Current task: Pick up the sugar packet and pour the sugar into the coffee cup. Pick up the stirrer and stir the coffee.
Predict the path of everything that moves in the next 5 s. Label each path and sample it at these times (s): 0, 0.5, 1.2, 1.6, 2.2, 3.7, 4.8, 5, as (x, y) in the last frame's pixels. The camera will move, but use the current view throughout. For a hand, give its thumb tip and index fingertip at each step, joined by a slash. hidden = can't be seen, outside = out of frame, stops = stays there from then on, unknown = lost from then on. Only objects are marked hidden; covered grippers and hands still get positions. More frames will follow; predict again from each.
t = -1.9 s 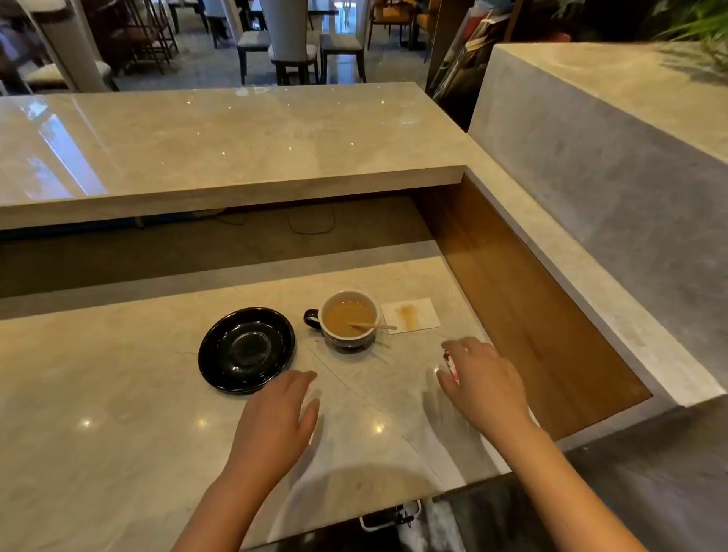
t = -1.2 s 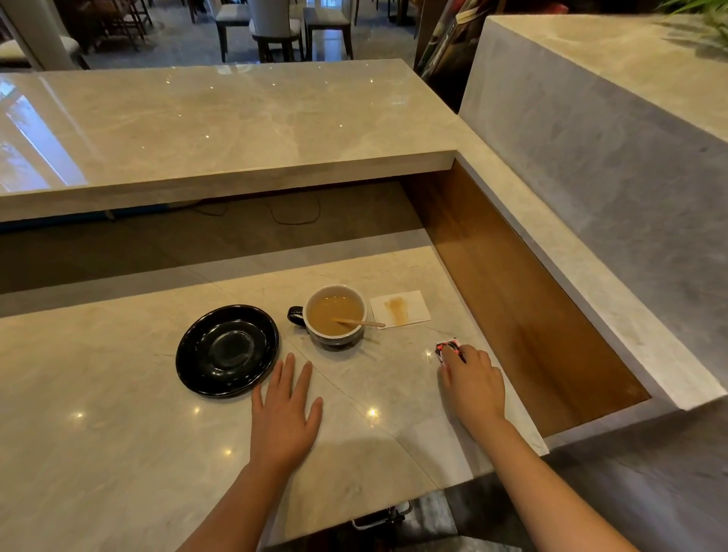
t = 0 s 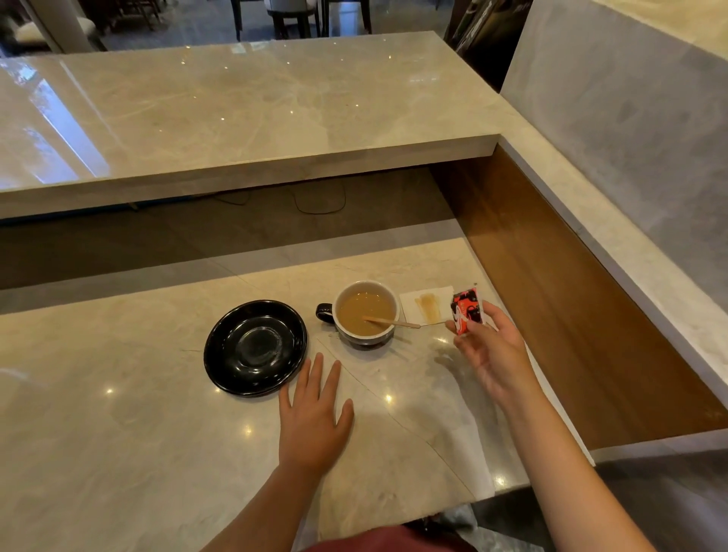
red and black sugar packet: (468, 311) (405, 276) (377, 275) (391, 274) (432, 262) hidden (471, 339) (471, 339)
wooden stirrer: (392, 323) (392, 323) (392, 323) (392, 323) (392, 323) (392, 323) (379, 298) (398, 308)
right hand: (463, 319)/(469, 298) (415, 281)/(423, 265) (386, 278)/(389, 260) (411, 274)/(411, 274) (440, 286)/(441, 281) (446, 355)/(451, 324) (388, 295)/(383, 292) (404, 306)/(401, 304)

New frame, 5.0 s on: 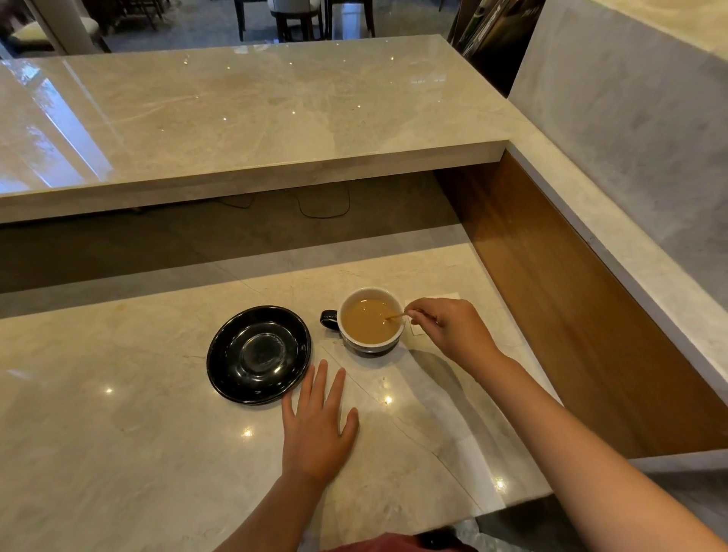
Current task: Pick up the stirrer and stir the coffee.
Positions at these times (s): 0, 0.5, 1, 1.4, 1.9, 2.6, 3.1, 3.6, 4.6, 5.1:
wooden stirrer: (404, 315) (377, 319) (401, 315) (386, 328) (397, 309) (382, 329) (405, 321) (394, 335) (400, 326) (412, 331)
right hand: (410, 314)/(407, 312) (396, 312)/(388, 314) (405, 313)/(402, 316) (398, 316)/(392, 320) (406, 307)/(401, 305) (395, 325)/(387, 323) (411, 318)/(409, 326) (398, 327)/(390, 332) (404, 322)/(404, 328) (443, 318)/(431, 325)

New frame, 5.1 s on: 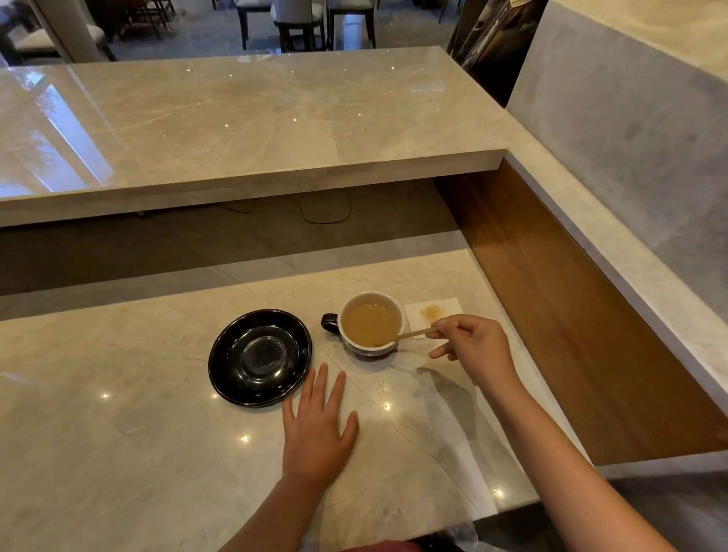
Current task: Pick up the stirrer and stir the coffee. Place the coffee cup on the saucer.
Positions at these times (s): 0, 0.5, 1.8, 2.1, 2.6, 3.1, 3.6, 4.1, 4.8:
wooden stirrer: (412, 335) (448, 321) (424, 331) stops
black and white coffee cup: (371, 324) (371, 324) (371, 324) (371, 324) (371, 324) (369, 324) (317, 318) (258, 339) (250, 345)
right hand: (442, 321)/(431, 329) (494, 318)/(482, 317) (434, 384)/(436, 370) (426, 362)/(424, 348) (351, 352)/(352, 288) (355, 357)/(352, 296) (305, 355)/(298, 289) (252, 374)/(237, 310) (246, 382)/(228, 315)

